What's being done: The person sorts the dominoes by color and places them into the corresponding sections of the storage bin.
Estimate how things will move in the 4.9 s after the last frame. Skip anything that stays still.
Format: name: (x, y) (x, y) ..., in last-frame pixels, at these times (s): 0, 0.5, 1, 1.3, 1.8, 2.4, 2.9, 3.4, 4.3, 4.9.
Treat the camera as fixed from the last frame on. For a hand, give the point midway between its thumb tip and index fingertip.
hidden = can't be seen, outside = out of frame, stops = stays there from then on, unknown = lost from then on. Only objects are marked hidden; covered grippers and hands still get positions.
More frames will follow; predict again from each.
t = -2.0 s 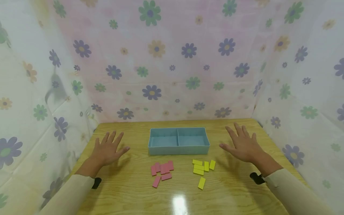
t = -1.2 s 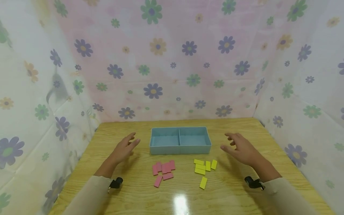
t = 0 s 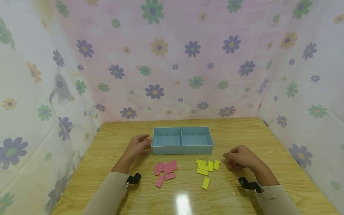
yellow domino: (217, 164) (217, 164) (216, 166) (216, 166) (216, 166) (219, 164) (221, 163) (221, 162) (221, 160) (222, 159)
right hand: (228, 159) (226, 164) (223, 167) (221, 165) (221, 167) (224, 166) (225, 164) (225, 163) (226, 160) (226, 159)

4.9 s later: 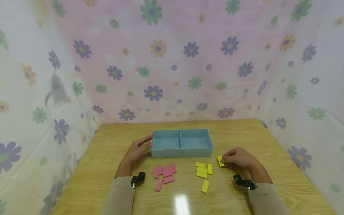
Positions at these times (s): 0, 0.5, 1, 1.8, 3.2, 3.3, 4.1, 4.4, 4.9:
yellow domino: (221, 161) (220, 158) (218, 148) (201, 138) (174, 136) (173, 135) (162, 138) (158, 139) (156, 139)
right hand: (225, 161) (224, 158) (222, 147) (205, 138) (178, 135) (176, 135) (165, 138) (162, 139) (159, 139)

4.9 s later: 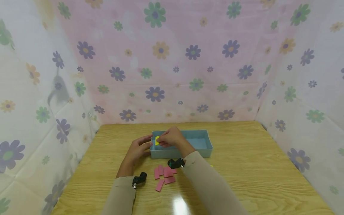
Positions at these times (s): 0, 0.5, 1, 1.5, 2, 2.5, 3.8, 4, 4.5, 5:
right hand: (160, 140) (160, 139) (159, 139) (159, 140) (159, 141) (159, 140) (175, 138) (180, 139) (188, 142) (196, 141)

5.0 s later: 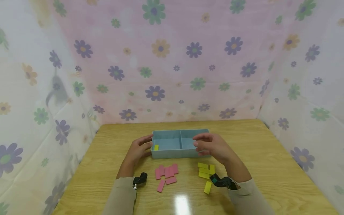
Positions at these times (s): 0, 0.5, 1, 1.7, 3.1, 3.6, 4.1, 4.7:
right hand: (198, 142) (203, 146) (213, 153) (217, 163) (215, 167) (213, 163) stops

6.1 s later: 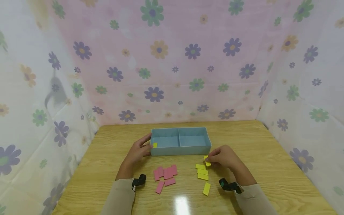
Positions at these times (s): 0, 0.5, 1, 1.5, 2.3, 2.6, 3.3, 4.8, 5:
yellow domino: (207, 161) (202, 156) (193, 150) (185, 146) (174, 139) (171, 138) (163, 139) (162, 141) (162, 141)
right hand: (210, 160) (205, 155) (196, 149) (188, 144) (177, 137) (174, 137) (167, 138) (164, 139) (164, 139)

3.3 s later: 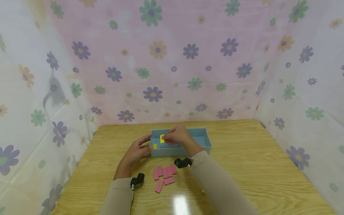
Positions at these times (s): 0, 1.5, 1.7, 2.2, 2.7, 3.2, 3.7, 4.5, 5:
yellow domino: (162, 139) (160, 141) (160, 141) (160, 148) stops
right hand: (166, 138) (163, 139) (163, 139) (163, 138) (164, 136) (171, 138) (187, 147) (210, 148) (212, 154)

